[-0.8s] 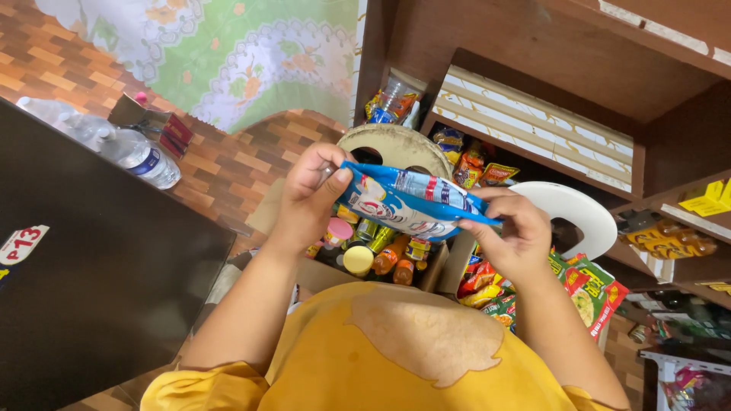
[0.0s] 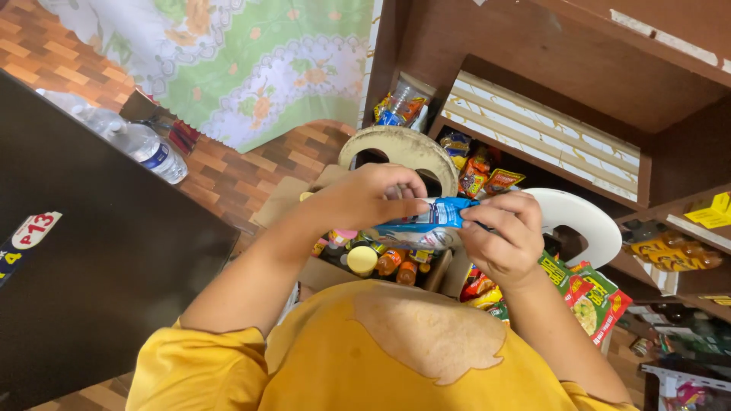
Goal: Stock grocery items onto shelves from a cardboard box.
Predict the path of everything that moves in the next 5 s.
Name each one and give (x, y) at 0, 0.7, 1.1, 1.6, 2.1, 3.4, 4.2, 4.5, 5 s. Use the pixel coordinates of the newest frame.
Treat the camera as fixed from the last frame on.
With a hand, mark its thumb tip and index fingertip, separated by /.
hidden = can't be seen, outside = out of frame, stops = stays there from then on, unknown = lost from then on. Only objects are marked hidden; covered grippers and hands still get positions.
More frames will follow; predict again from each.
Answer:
blue Bear Brand milk powder pouch: (425, 223) (422, 220) (425, 209) (429, 192) (423, 176) (430, 138) (487, 163) (535, 160) (707, 120)
left hand: (423, 209)/(422, 202) (427, 199)/(421, 203) (421, 199)/(420, 190) (401, 209)/(397, 194) (391, 188)/(388, 181) (381, 127)/(358, 87) (456, 155)/(468, 152) (508, 148)/(518, 147) (642, 154)/(654, 123)
right hand: (458, 220)/(465, 226) (458, 231)/(472, 218) (453, 198)/(453, 188) (465, 178)/(465, 169) (426, 198)/(434, 173) (463, 160)/(448, 155) (529, 168)/(503, 157) (583, 165)/(558, 159) outside

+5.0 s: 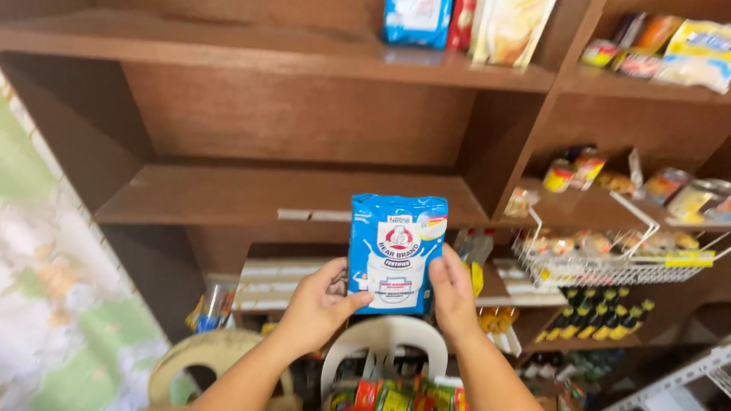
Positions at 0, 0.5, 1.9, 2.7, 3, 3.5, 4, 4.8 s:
blue Bear Brand milk powder pouch: (396, 253) (458, 36) (423, 5) (415, 12) (414, 15) (419, 14) stops
left hand: (371, 296)/(370, 268) (422, 97)/(412, 80) (385, 42)/(383, 9) (393, 44)/(363, 18) outside/(371, 21) outside/(407, 27) (407, 69)/(398, 22) (409, 68)/(388, 16)
right hand: (435, 262)/(422, 244) (472, 106)/(495, 75) (443, 53)/(444, 44) (437, 61)/(440, 45) (434, 62)/(440, 48) (440, 59)/(443, 47) (443, 61)/(442, 51) (424, 58)/(429, 53)

